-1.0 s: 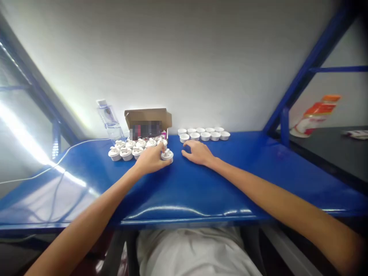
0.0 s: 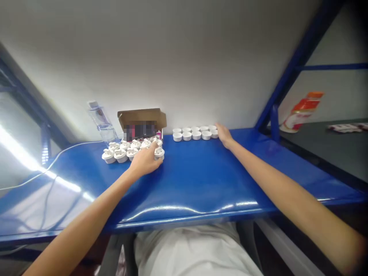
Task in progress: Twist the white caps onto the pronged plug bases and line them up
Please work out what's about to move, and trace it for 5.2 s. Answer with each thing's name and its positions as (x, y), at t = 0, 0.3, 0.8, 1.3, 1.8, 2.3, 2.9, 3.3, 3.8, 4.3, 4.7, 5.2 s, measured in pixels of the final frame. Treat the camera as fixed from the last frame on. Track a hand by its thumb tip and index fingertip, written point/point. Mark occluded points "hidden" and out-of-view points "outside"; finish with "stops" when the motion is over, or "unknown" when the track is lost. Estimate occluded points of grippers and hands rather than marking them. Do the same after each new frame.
white pronged plug base: (159, 153) (159, 154) (158, 152) (156, 152) (156, 152) (156, 152) (156, 152) (156, 152) (157, 152) (175, 163) (177, 162) (169, 157)
white round cap: (178, 136) (178, 136) (178, 136) (178, 136) (178, 136) (178, 136) (178, 136) (178, 136) (177, 149) (178, 155) (178, 156) (175, 153)
left hand: (162, 157)/(159, 150) (162, 158)/(159, 150) (159, 157)/(161, 146) (177, 168)/(177, 160) unknown

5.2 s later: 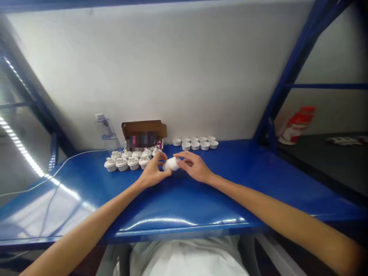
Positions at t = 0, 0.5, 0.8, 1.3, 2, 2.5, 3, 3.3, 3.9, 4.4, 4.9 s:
white pronged plug base: (168, 166) (167, 166) (170, 167) (167, 169) (169, 167) (171, 171) (172, 158) (166, 145) stops
white round cap: (174, 163) (176, 165) (178, 168) (176, 167) (178, 167) (178, 167) (171, 152) (166, 140) stops
white pronged plug base: (157, 153) (157, 153) (157, 153) (157, 153) (157, 153) (157, 153) (157, 153) (157, 153) (157, 153) (160, 156) (177, 168)
white round cap: (177, 142) (177, 142) (177, 142) (177, 142) (177, 142) (177, 142) (177, 142) (175, 148) (170, 162) (183, 169) (180, 159)
left hand: (171, 171)/(168, 162) (170, 161)/(171, 166) (173, 170)/(171, 164) (169, 159)/(171, 168) (173, 166)/(170, 164) (175, 167)/(174, 167) (173, 176)/(172, 170) (173, 177)/(173, 172) (166, 167)/(167, 157) (165, 166)/(166, 156) (173, 172)/(172, 164)
right hand: (177, 164)/(173, 157) (178, 172)/(176, 162) (176, 169)/(179, 166) (178, 174)/(175, 168) (175, 175)/(177, 154) (176, 170)/(177, 161) (172, 155)/(170, 148) (169, 142)/(168, 138) (173, 160)/(167, 154) (186, 174)/(175, 163) (180, 164)/(177, 155)

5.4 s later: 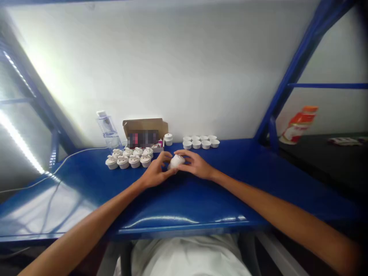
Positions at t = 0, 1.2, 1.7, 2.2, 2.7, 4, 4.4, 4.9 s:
white pronged plug base: (174, 165) (171, 162) (173, 165) (172, 165) (171, 151) (168, 148) stops
white round cap: (178, 160) (180, 162) (182, 166) (180, 162) (171, 146) (168, 142) stops
white pronged plug base: (145, 161) (145, 161) (145, 161) (145, 161) (145, 161) (167, 165) (170, 166) (167, 162)
white round cap: (187, 145) (187, 145) (187, 145) (187, 145) hidden (182, 164) (173, 158) (176, 160)
left hand: (178, 170)/(174, 159) (177, 167)/(175, 160) (179, 172)/(176, 163) (178, 170)/(173, 163) (170, 165)/(167, 168) (170, 171)/(171, 156) (174, 174)/(173, 157) (174, 168)/(168, 158)
right hand: (178, 168)/(176, 155) (179, 164)/(180, 153) (181, 155)/(180, 167) (180, 161)/(177, 163) (171, 148)/(168, 145) (182, 159)/(182, 157) (176, 161)/(171, 153) (179, 165)/(178, 155)

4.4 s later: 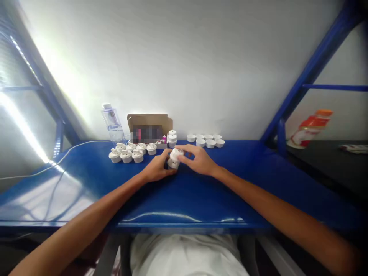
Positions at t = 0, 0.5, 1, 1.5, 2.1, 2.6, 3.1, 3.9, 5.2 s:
white pronged plug base: (173, 163) (171, 158) (171, 159) (172, 160) (174, 159) (180, 142) stops
white round cap: (177, 155) (180, 157) (180, 158) (181, 160) (180, 155) (180, 136) stops
white pronged plug base: (152, 148) (152, 148) (152, 148) (152, 148) (152, 148) (152, 148) (151, 152) (171, 162) (175, 163)
white round cap: (191, 138) (191, 138) (191, 138) (191, 138) (191, 138) (189, 141) (188, 143) (183, 151) (184, 163)
left hand: (176, 171)/(175, 154) (177, 165)/(171, 154) (175, 155)/(175, 159) (177, 166)/(174, 156) (178, 166)/(174, 158) (179, 176)/(179, 170) (157, 154)/(158, 145) (176, 169)/(175, 152) (181, 172)/(177, 160)
right hand: (179, 158)/(174, 149) (182, 162)/(181, 152) (185, 165)/(180, 155) (180, 152)/(179, 161) (180, 156)/(179, 153) (182, 138)/(181, 134) (188, 144)/(185, 140) (184, 159)/(182, 147) (184, 155)/(181, 166)

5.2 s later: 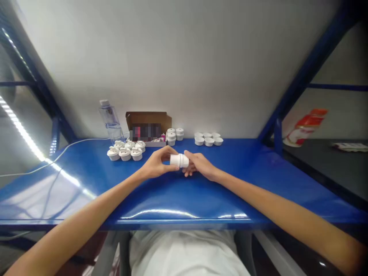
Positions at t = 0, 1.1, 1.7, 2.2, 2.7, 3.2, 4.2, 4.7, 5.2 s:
white pronged plug base: (174, 160) (175, 158) (184, 150) (180, 142) stops
white round cap: (183, 161) (184, 158) (185, 144) (181, 136) stops
white pronged plug base: (136, 153) (136, 153) (136, 153) (146, 155) (157, 157) (169, 160) (174, 159) (176, 162) (175, 159)
white round cap: (200, 141) (200, 141) hidden hidden (188, 160) (181, 179) (183, 158) (185, 162) (184, 159)
left hand: (180, 170)/(176, 158) (181, 166)/(176, 155) (176, 161)/(175, 158) (153, 150)/(149, 145) (160, 160)/(162, 153) (174, 168)/(174, 154) (180, 165)/(176, 157) (181, 168)/(178, 160) (181, 165)/(177, 158)
right hand: (183, 153)/(180, 163) (185, 156)/(184, 154) (183, 148)/(187, 143) (189, 144)/(191, 136) (192, 155)/(189, 155) (190, 184)/(177, 167) (184, 167)/(184, 153) (184, 158)/(185, 162) (183, 162)/(182, 151)

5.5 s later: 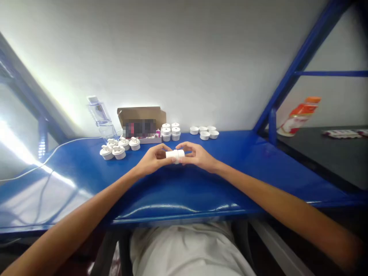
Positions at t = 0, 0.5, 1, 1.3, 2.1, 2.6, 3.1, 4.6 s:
white pronged plug base: (170, 156) (182, 152) (183, 133) stops
white round cap: (180, 156) (187, 146) (184, 127) stops
white pronged plug base: (134, 143) (134, 143) (134, 143) (142, 147) (167, 157) (170, 161) (170, 157) (174, 159)
white round cap: (194, 130) (194, 130) hidden hidden (184, 156) (178, 156) (180, 156) (184, 158)
left hand: (177, 162)/(173, 155) (178, 165)/(174, 161) (170, 161)/(169, 159) (145, 144)/(144, 139) (171, 163)/(170, 150) (177, 167)/(173, 150) (176, 158)/(176, 154) (180, 166)/(178, 156)
right hand: (178, 158)/(176, 151) (185, 148)/(186, 142) (186, 129)/(185, 124) (194, 133)/(190, 124) (184, 159)/(180, 150) (180, 163)/(178, 150) (180, 164)/(182, 152) (182, 152)/(179, 159)

